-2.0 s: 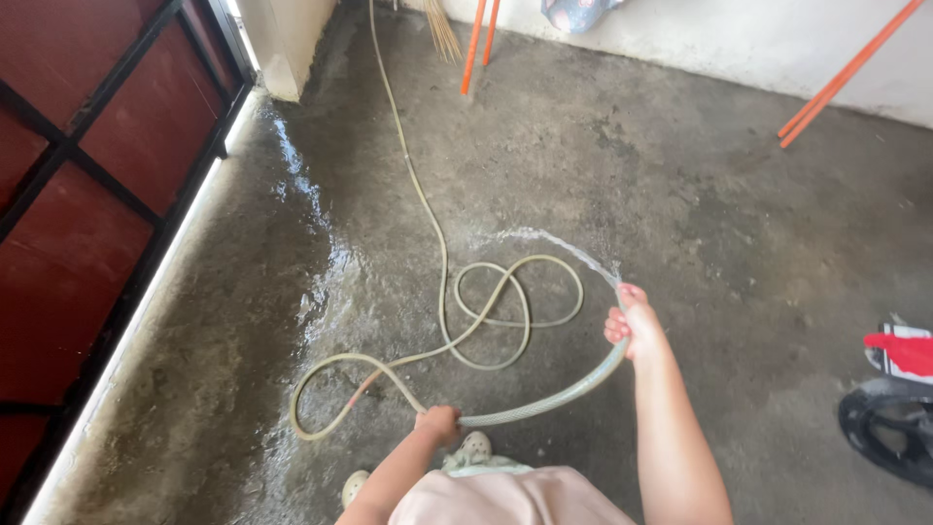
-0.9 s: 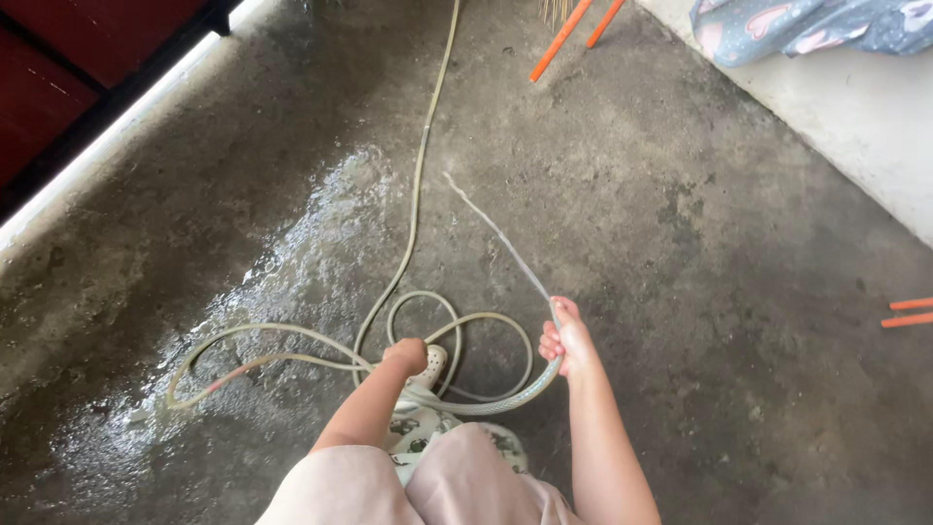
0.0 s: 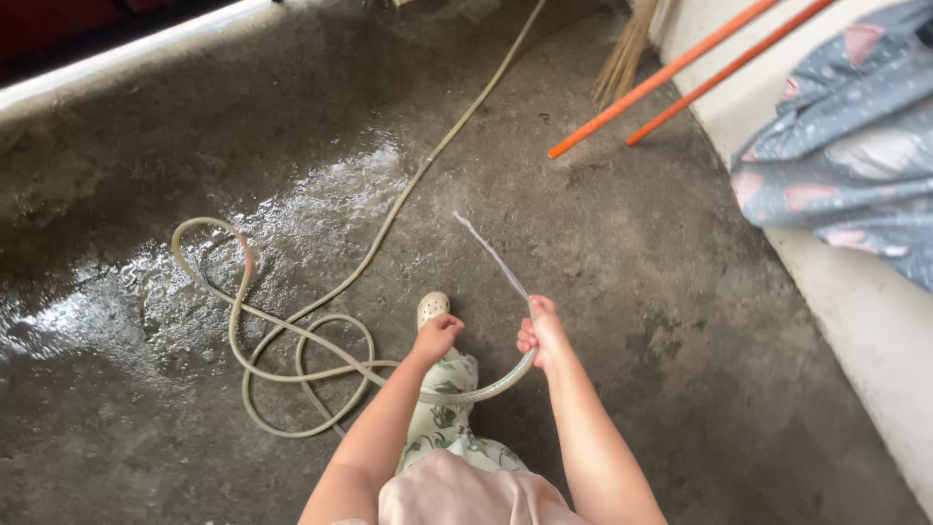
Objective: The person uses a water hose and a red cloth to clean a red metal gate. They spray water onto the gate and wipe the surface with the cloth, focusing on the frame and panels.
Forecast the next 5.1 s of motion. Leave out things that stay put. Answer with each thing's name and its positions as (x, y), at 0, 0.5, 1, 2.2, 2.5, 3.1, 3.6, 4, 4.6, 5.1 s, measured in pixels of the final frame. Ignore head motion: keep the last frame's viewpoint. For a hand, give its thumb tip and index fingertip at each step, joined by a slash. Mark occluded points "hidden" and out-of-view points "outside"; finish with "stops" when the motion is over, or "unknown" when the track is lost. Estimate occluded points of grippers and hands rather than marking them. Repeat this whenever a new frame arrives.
pale green water hose: (299, 330) (322, 294) (317, 318) (275, 346) (276, 345) (253, 430) (241, 412) (232, 424) (247, 391) (250, 390)
left hand: (462, 327)/(464, 327) (486, 291)/(486, 292) (475, 255)/(479, 252) (415, 254)/(418, 247) (429, 231)/(432, 224) (339, 147)/(344, 141) (193, 321)/(185, 321) (283, 418)/(275, 416) (354, 377)/(383, 390) (374, 403)/(401, 419)
right hand: (536, 301)/(530, 300) (555, 229)/(548, 230) (531, 157)/(523, 161) (504, 166)/(498, 169) (514, 148)/(510, 150) (389, 203)/(372, 192) (408, 166)/(398, 155) (346, 315)/(333, 311) (295, 292)/(290, 282) (319, 310)/(315, 302)

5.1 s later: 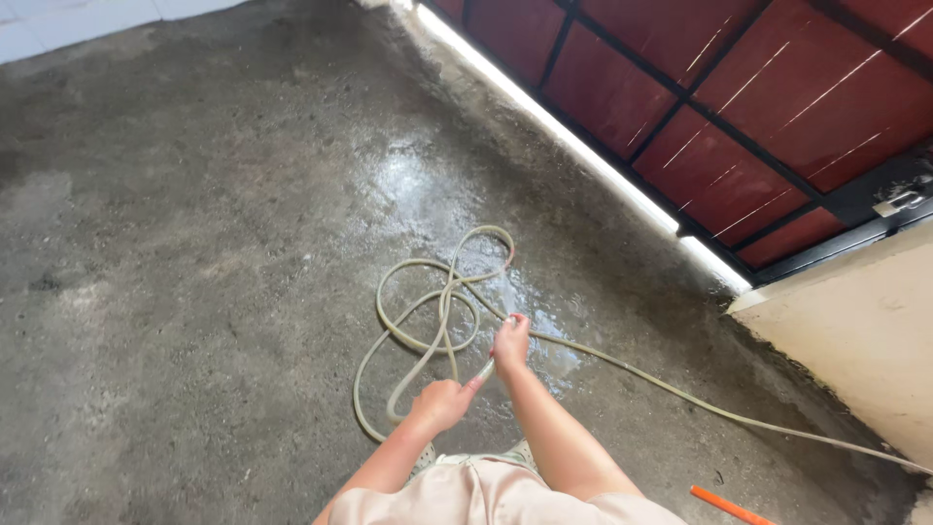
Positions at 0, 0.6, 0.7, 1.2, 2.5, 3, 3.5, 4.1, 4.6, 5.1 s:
pale green water hose: (448, 289) (439, 288) (437, 290) (431, 294) (436, 281) (444, 277) (434, 287) (432, 294) stops
left hand: (478, 380)/(458, 412) (481, 373)/(469, 393) (479, 350)/(473, 366) (492, 370)/(495, 386) (460, 323)/(492, 360) (436, 323)/(464, 338) (386, 342)/(420, 346) (357, 359)/(383, 362) stops
right hand: (508, 319)/(510, 315) (510, 306)/(513, 299) (511, 271)/(516, 263) (489, 292)/(490, 283) (440, 278)/(437, 264) (457, 290)/(456, 279) (439, 284)/(437, 270) (451, 312)/(452, 297) (466, 331)/(469, 318) (474, 337)/(477, 326)

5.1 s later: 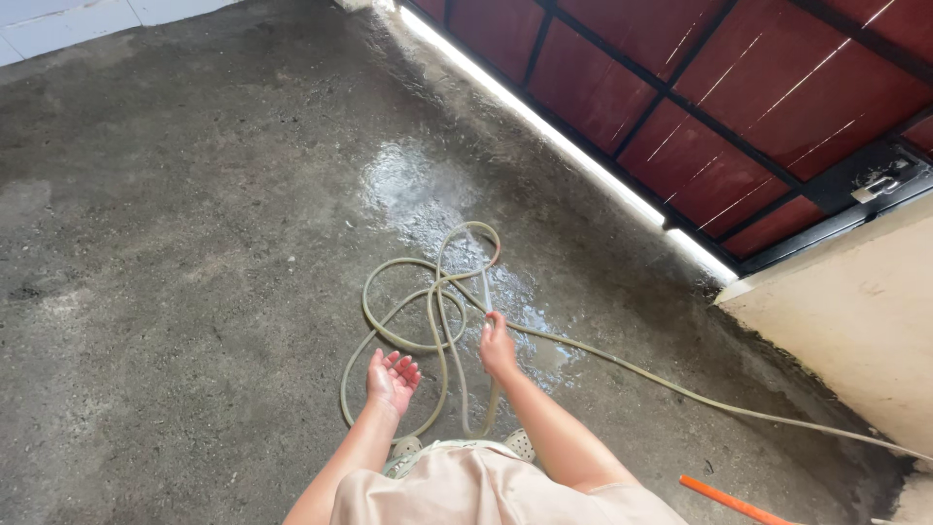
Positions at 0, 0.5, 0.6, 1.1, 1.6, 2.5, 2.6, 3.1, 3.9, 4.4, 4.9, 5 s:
left hand: (379, 351)/(397, 354) (381, 354)/(395, 359) (381, 356)/(394, 360) (387, 359)/(396, 363) (391, 356)/(398, 360) (389, 361)/(396, 365) (390, 362)/(397, 366) (404, 362)/(410, 366) (434, 361)/(440, 365) stops
right hand: (487, 325)/(489, 315) (494, 311)/(497, 298) (496, 311)/(499, 299) (503, 313)/(508, 303) (558, 330)/(564, 323) (554, 327)/(561, 317) (566, 334)/(574, 326) (628, 365)/(635, 360) (646, 392)/(647, 388) (664, 389)/(666, 385) (615, 385)/(613, 382) (618, 379)/(616, 374)

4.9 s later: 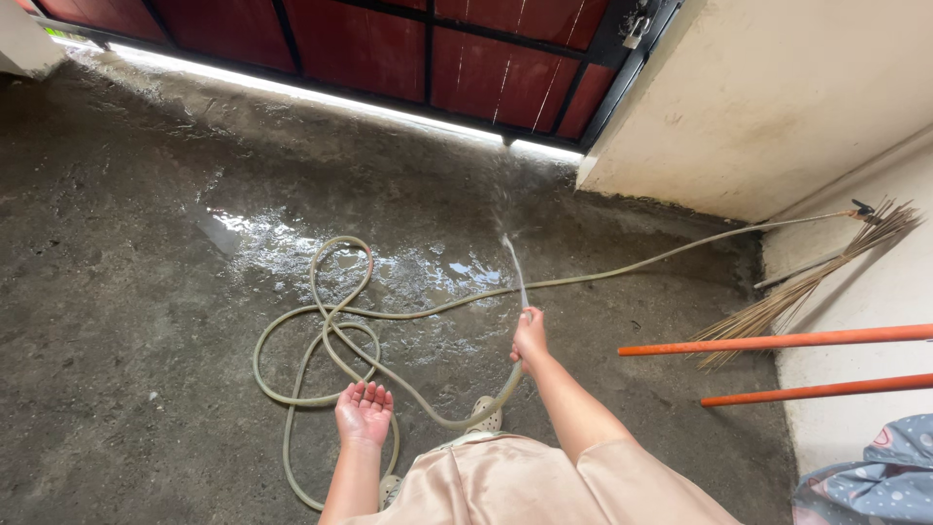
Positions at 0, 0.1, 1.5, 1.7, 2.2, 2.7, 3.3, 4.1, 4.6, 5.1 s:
pale green water hose: (329, 316) (329, 315) (335, 315) (335, 316) (335, 318) (329, 321) (308, 323) (301, 322) (296, 324) (282, 313)
left hand: (353, 384)/(362, 385) (352, 385)/(361, 386) (356, 387)/(365, 387) (358, 386)/(367, 386) (358, 386)/(367, 386) (353, 389)/(362, 389) (326, 395)/(335, 394) (313, 398)/(323, 397) (310, 398)/(320, 397) (269, 434)/(278, 432)
right hand: (525, 315)/(523, 312) (523, 309)/(522, 304) (541, 305)/(544, 299) (548, 302)/(551, 293) (561, 300)/(564, 293) (538, 313)/(537, 307) (504, 295)/(507, 287) (476, 297)/(478, 286) (457, 305)/(457, 297) (378, 305)/(376, 286)

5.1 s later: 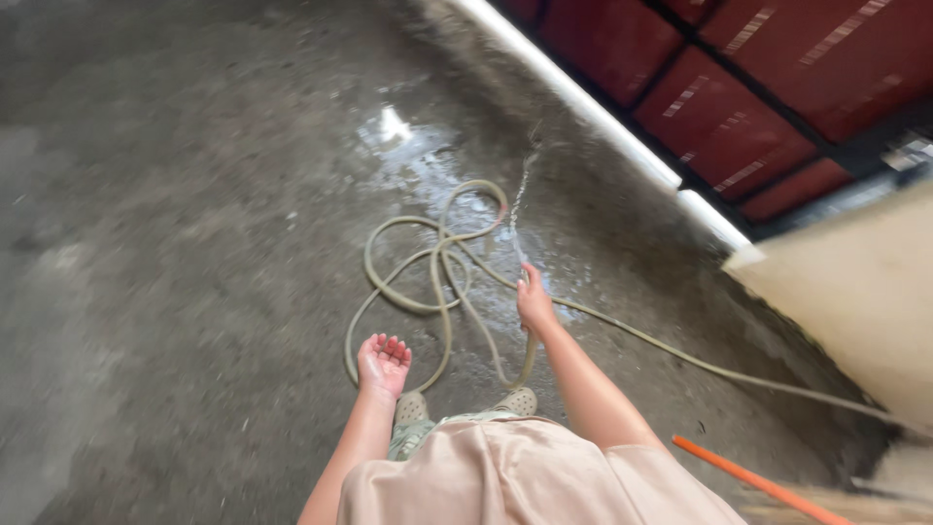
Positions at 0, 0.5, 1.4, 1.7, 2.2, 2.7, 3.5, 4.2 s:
pale green water hose: (440, 246) (427, 244) (373, 204) (344, 220) (329, 198) (275, 185) (118, 235) (201, 72)
left hand: (375, 337)/(382, 339) (296, 418)/(306, 415) (115, 494)/(124, 484) (58, 434)/(71, 433) outside (43, 475)/(30, 485) (82, 134)/(108, 131) outside
right hand: (520, 284)/(524, 267) (446, 268)/(442, 255) (322, 241)/(325, 220) (296, 246)/(305, 226) (282, 211)/(296, 196) (258, 232)/(273, 213) (38, 160)/(64, 132) outside

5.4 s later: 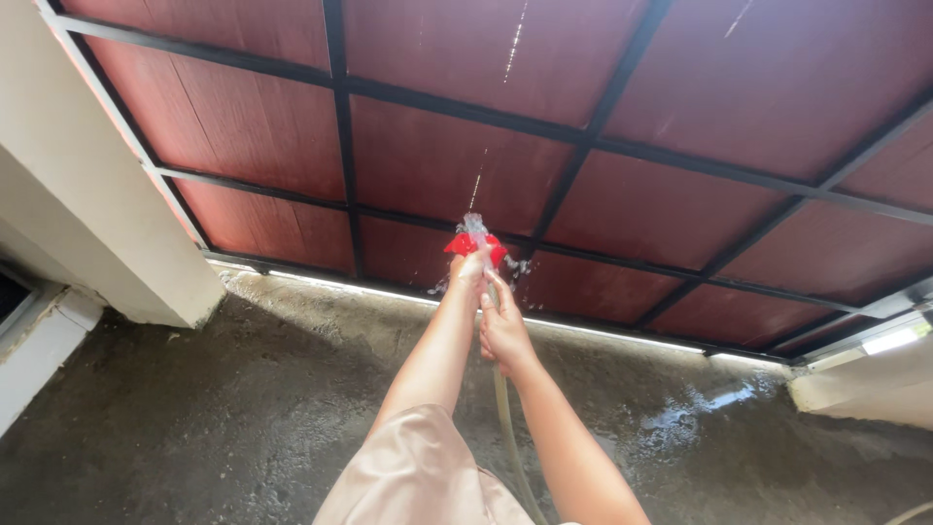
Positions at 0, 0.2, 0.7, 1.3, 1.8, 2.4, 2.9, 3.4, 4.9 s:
pale green water hose: (506, 423) (478, 371) (427, 244) (471, 211) (508, 226) (532, 225) (575, 256) (460, 203) (282, 104)
red cloth: (475, 246) (447, 211) (394, 104) (402, 51) (446, 65) (488, 75) (569, 98) (380, 100) (292, 66)
left hand: (489, 244)/(485, 241) (468, 221)/(462, 215) (394, 119)/(399, 126) (463, 110)/(433, 107) (446, 121)/(446, 124) (493, 129)/(498, 115) (570, 144)/(575, 130) (391, 143)/(384, 137) (277, 120)/(290, 140)
right hand: (483, 295)/(486, 275) (451, 254)/(452, 233) (393, 131)/(387, 113) (494, 147)/(500, 135) (530, 156)/(539, 145) (570, 153)/(578, 141) (605, 192)/(612, 178) (467, 113)/(461, 94) (347, 79)/(325, 79)

